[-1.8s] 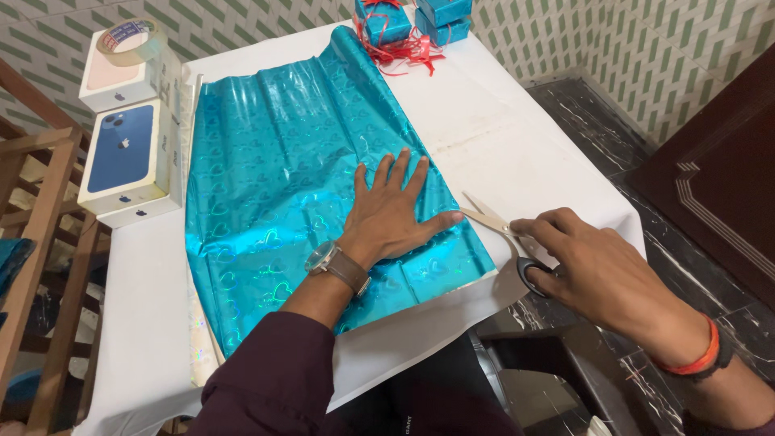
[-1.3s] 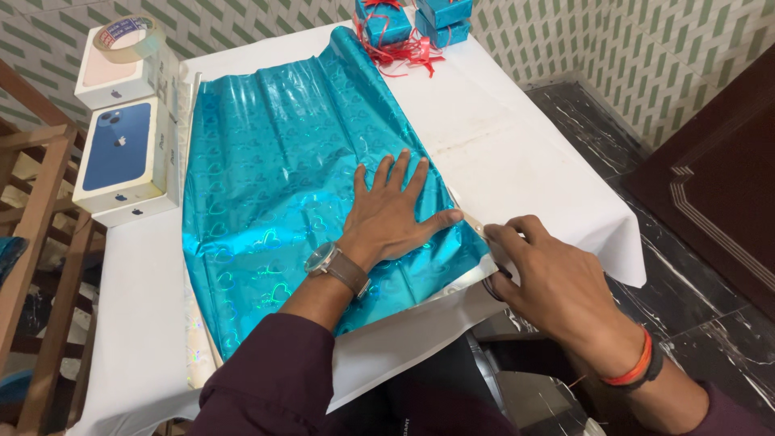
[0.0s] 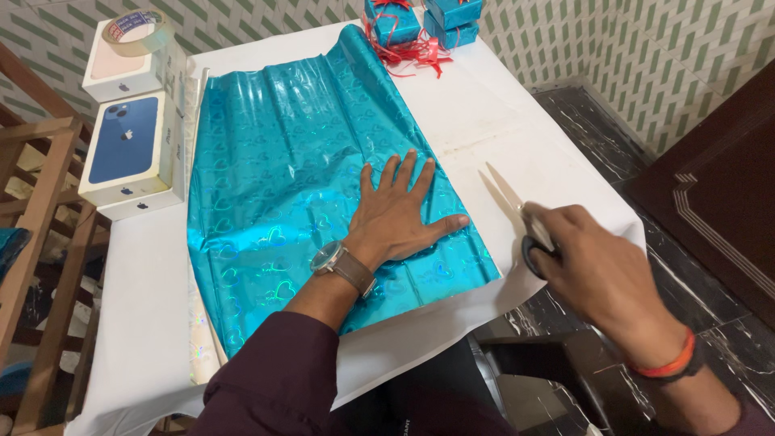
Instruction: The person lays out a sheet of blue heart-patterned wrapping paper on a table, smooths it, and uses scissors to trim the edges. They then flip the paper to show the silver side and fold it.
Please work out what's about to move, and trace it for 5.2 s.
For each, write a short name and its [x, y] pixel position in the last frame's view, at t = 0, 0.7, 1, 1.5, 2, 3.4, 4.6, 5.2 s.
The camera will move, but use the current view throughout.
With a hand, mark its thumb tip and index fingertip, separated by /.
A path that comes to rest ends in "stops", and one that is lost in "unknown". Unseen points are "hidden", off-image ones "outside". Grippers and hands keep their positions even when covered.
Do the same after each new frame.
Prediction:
black-handled scissors: [526, 220] [531, 221] [526, 225] [503, 223] [498, 232] [476, 221] [469, 210] [466, 203]
left hand: [466, 223]/[427, 160] [451, 215]/[428, 161] [450, 214]/[429, 162] [456, 213]/[429, 162] stops
right hand: [528, 253]/[530, 207] [537, 259]/[533, 206] [539, 265]/[526, 212] [510, 259]/[514, 219] [500, 266]/[506, 235] [482, 252]/[480, 213] [475, 249]/[474, 207] [474, 239]/[473, 197]

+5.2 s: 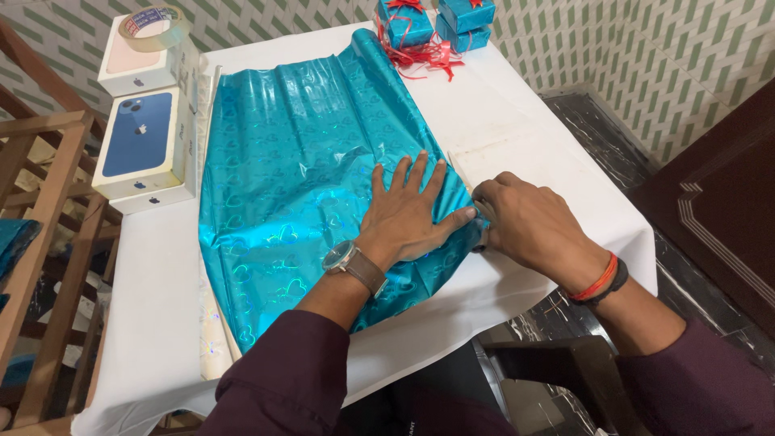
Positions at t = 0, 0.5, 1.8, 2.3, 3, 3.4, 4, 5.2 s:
black-handled scissors: [476, 206] [475, 204] [473, 192] [470, 189] [464, 178] [461, 172] [457, 167] [453, 157]
left hand: [472, 216]/[439, 162] [473, 216]/[437, 160] [454, 174]/[414, 132] [453, 173]/[414, 132] [455, 174]/[414, 133] [454, 173]/[413, 133] [451, 173]/[413, 133] [451, 167]/[413, 132]
right hand: [483, 242]/[483, 200] [483, 223]/[477, 202] [496, 243]/[478, 200] [498, 216]/[474, 191] [486, 200]/[469, 184] [471, 187]/[466, 178] [466, 177]/[462, 170] [460, 162]/[455, 159]

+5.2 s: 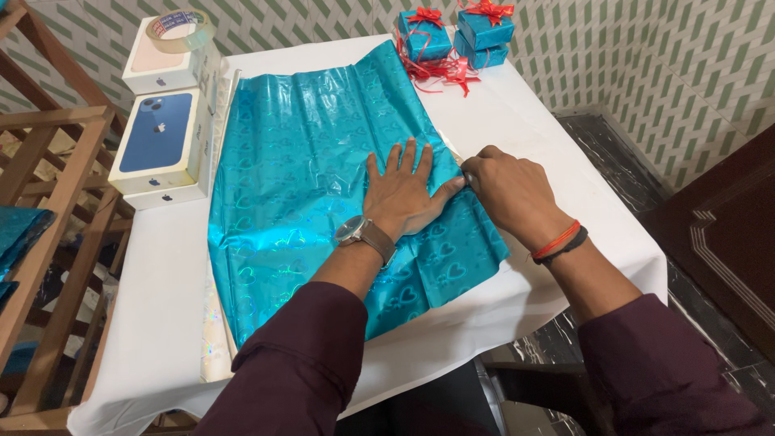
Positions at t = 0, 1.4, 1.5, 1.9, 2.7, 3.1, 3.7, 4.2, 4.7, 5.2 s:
blue heart-patterned wrapping paper: [343, 196] [345, 200] [345, 198] [348, 198] [345, 215] [348, 249] stops
black-handled scissors: [465, 171] [494, 180] [516, 187] [557, 284] [547, 304] [570, 379] [591, 380] [553, 280] [561, 278] [550, 273]
left hand: [463, 181]/[427, 145] [461, 182]/[424, 146] [461, 183]/[424, 145] [461, 186]/[426, 147] [462, 186]/[421, 149] [483, 211]/[441, 152] [487, 216]/[450, 159] [464, 201]/[451, 160] stops
right hand: [472, 177]/[467, 173] [501, 203]/[505, 169] [524, 212]/[527, 174] [520, 308]/[529, 316] [504, 315]/[515, 309] [522, 403]/[539, 392] [545, 399]/[568, 341] [574, 322]/[544, 256] [585, 326]/[567, 269] [578, 321]/[548, 260]

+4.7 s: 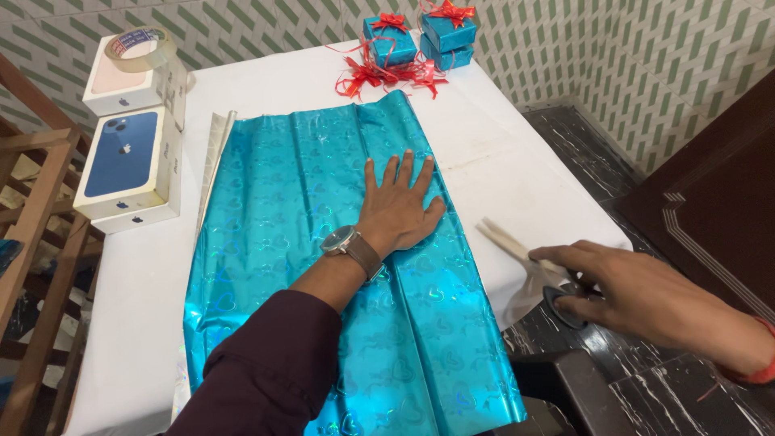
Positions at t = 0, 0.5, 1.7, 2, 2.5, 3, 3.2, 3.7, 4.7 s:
black-handled scissors: [536, 265] [525, 261] [508, 264] [490, 252] [480, 236] [473, 226] [469, 223] [468, 221] [465, 215]
right hand: [561, 309]/[541, 256] [554, 304]/[522, 248] [527, 304]/[508, 256] [491, 285]/[486, 235] [488, 269]/[482, 224] [473, 261]/[472, 218] [473, 262]/[468, 217] [473, 257]/[468, 215] [470, 252]/[467, 212]

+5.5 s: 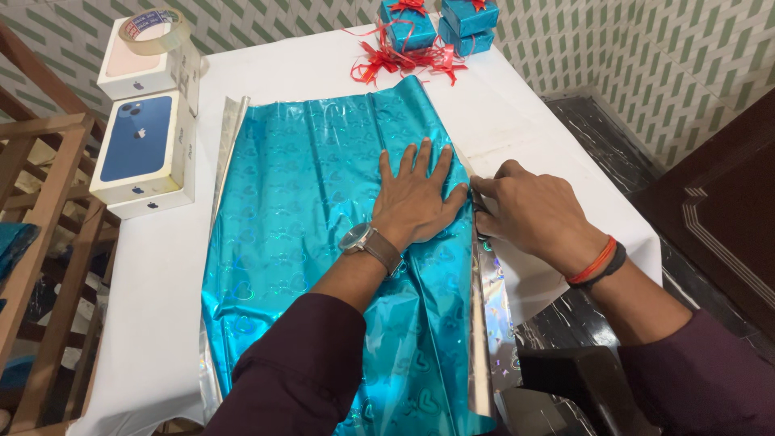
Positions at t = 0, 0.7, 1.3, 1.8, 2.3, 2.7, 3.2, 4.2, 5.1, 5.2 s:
black-handled scissors: [475, 190] [476, 188] [474, 185] [472, 179] [471, 176] [470, 177] [468, 174] [470, 169] [466, 159] [466, 157]
right hand: [477, 223]/[472, 182] [479, 222]/[475, 183] [478, 218]/[472, 182] [478, 207]/[472, 175] [473, 208]/[469, 175] [479, 204]/[469, 170] [473, 205]/[470, 172] [481, 193]/[466, 169] [476, 183]/[458, 158] [475, 183]/[457, 157]

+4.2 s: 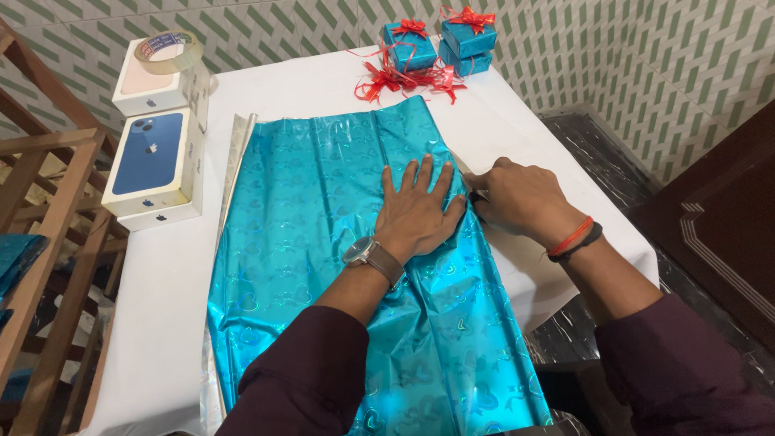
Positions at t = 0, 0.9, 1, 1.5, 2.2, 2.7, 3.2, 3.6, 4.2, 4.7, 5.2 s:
black-handled scissors: [470, 184] [465, 174] [465, 172] [461, 164] [458, 155] [456, 150] [457, 146] [457, 142] [452, 133] [450, 124] [501, 144]
right hand: [480, 207]/[466, 184] [475, 198]/[458, 173] [474, 197]/[457, 172] [469, 188]/[454, 165] [464, 176]/[453, 154] [461, 169]/[453, 147] [464, 167]/[457, 148] [464, 163]/[455, 141] [457, 154]/[449, 131] [454, 143]/[449, 123] [507, 161]/[505, 150]

